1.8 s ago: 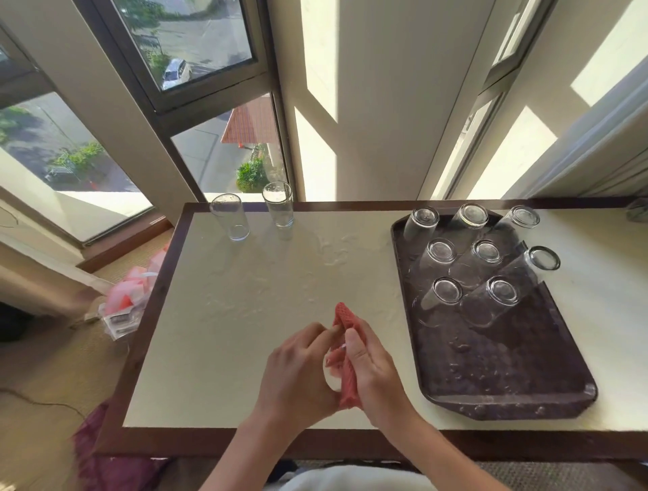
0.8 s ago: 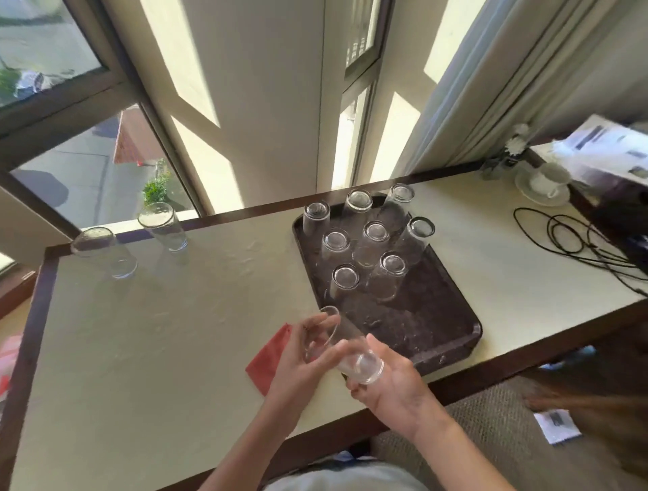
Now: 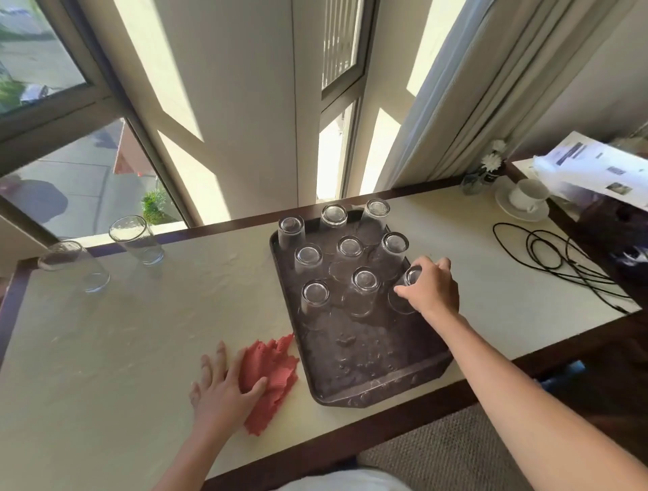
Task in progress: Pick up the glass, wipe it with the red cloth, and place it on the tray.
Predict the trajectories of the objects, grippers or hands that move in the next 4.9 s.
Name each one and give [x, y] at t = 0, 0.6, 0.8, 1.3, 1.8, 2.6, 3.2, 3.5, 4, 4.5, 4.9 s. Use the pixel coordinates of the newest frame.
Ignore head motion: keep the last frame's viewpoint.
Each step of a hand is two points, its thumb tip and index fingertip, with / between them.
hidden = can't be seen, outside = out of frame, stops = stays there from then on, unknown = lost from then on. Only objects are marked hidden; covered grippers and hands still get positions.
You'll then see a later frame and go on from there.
red cloth: [267, 381] [267, 381] [267, 381] [259, 362] [195, 320] [195, 327] [148, 334] [146, 393] [185, 364] [185, 356] [191, 348]
clear drinking glass: [76, 267] [76, 267] [76, 267] [76, 267] [76, 267] [79, 314] [139, 387] [134, 391] [165, 403] [161, 403] [172, 401]
left hand: [265, 375]/[244, 344] [215, 407]/[202, 383] [174, 443]/[158, 420] [170, 454]/[152, 420] [86, 351]/[75, 337] [89, 300]/[67, 296] [112, 341]/[139, 334] [109, 346]/[140, 328] [133, 357]/[162, 336] [154, 361]/[160, 330] [150, 350]/[159, 335]
right hand: [394, 288]/[411, 272] [347, 343]/[348, 329] [256, 388]/[259, 369] [235, 388]/[243, 360] [189, 298]/[178, 304] [187, 303]/[174, 309] [95, 350]/[144, 300] [117, 405]/[138, 329] [165, 360]/[163, 328] [168, 353]/[156, 334] [179, 342]/[169, 322]

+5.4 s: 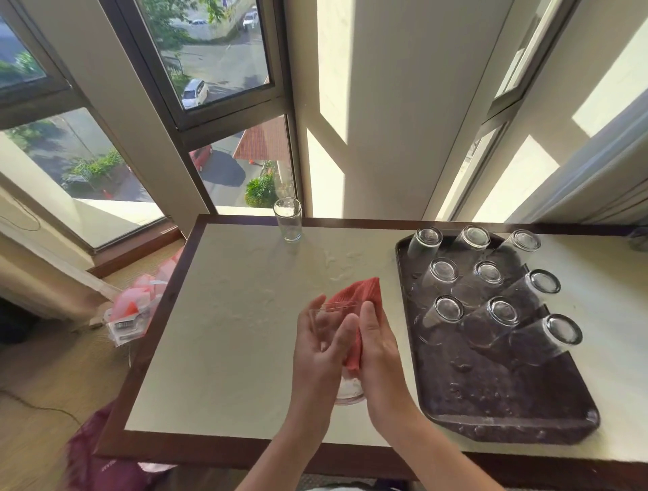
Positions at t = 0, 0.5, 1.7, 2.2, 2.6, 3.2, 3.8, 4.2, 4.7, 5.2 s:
red cloth: [354, 314] [347, 313] [348, 310] [363, 331] [371, 355] [346, 346] [354, 345] [351, 344] [358, 379] [358, 370]
clear drinking glass: [342, 351] [329, 339] [330, 345] [337, 341] [338, 336] [338, 356] [337, 357] [332, 357] [323, 375] [412, 366]
left hand: [357, 314]/[336, 294] [354, 304]/[332, 290] [356, 312]/[344, 309] [356, 352]/[325, 301] [373, 356]/[334, 301] [365, 378]/[362, 337] [365, 387]/[359, 322] [360, 387]/[342, 320] [350, 387]/[327, 340] [425, 392]/[399, 343]
right hand: [361, 306]/[338, 298] [346, 304]/[339, 283] [344, 300]/[325, 301] [365, 314]/[338, 319] [368, 328]/[338, 326] [340, 340]/[337, 299] [350, 316]/[335, 305] [346, 322]/[331, 332] [344, 369]/[343, 357] [441, 361]/[420, 364]

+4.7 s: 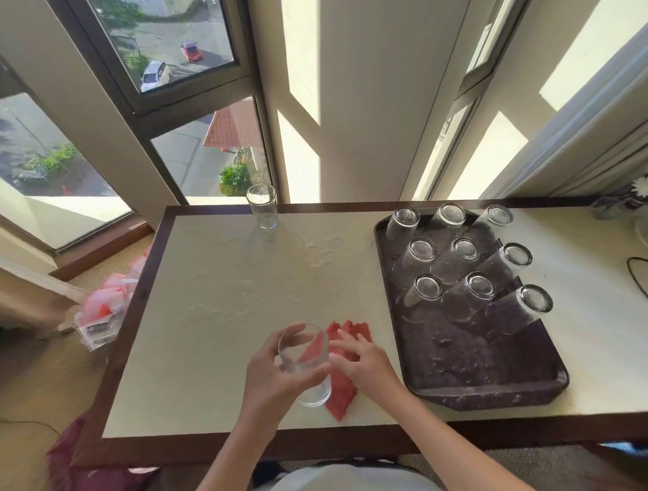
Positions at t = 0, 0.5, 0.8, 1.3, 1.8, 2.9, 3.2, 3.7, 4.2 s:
red cloth: [343, 364] [341, 357] [341, 357] [341, 357] [326, 346] [311, 214] [315, 226] [295, 280] [303, 350]
clear drinking glass: [307, 364] [395, 347] [442, 347] [439, 346] [444, 346] stops
clear drinking glass: [263, 207] [263, 207] [263, 207] [263, 207] [263, 207] [262, 199] [262, 208] [292, 300] [300, 346]
left hand: [335, 374]/[310, 328] [409, 372]/[382, 325] [303, 348]/[284, 324] [284, 364]/[265, 334] [281, 365]/[266, 332] [284, 214]/[254, 198] [277, 217]/[259, 207] [306, 285]/[299, 270] [315, 310]/[308, 285]
right hand: [328, 356]/[327, 343] [423, 339]/[403, 344] [443, 341]/[462, 330] [428, 354]/[448, 320] [304, 387]/[327, 338] [348, 233]/[322, 238] [340, 247]/[325, 248] [297, 296]/[309, 266] [326, 311]/[324, 279]

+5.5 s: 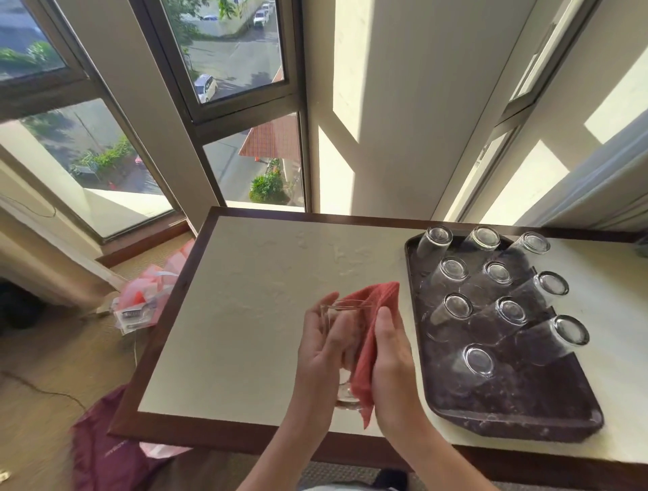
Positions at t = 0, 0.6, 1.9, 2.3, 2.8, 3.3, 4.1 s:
red cloth: [369, 339] [377, 340] [384, 355] [370, 364] [344, 348] [368, 349] [349, 346]
clear drinking glass: [345, 354] [355, 343] [365, 359] [359, 366] [311, 371] [457, 389] [532, 382]
left hand: [358, 314]/[347, 297] [378, 315]/[359, 286] [371, 391]/[372, 331] [365, 398]/[364, 349] [337, 378]/[317, 333] [472, 416]/[449, 360] [394, 416]/[385, 357]
right hand: [374, 306]/[354, 297] [381, 316]/[365, 297] [370, 304]/[349, 312] [355, 314]/[337, 326] [338, 349]/[341, 332] [474, 390]/[438, 385] [519, 382]/[536, 365]

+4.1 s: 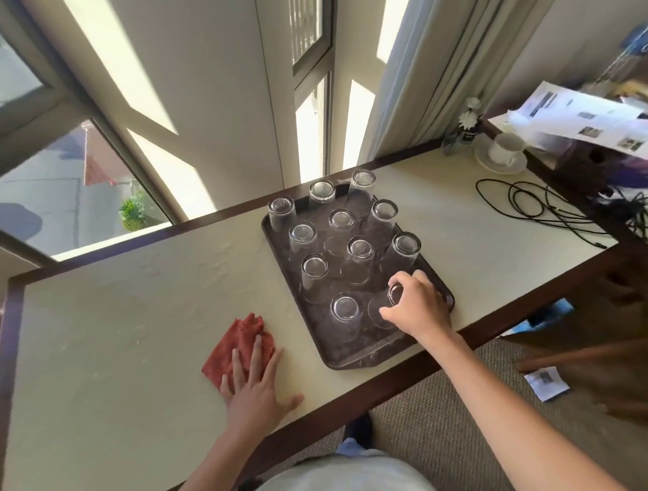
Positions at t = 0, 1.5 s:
red cloth: [239, 352] [235, 369]
left hand: [303, 392]/[277, 343] [225, 372]/[228, 346]
right hand: [382, 308]/[390, 286] [272, 355]/[263, 335]

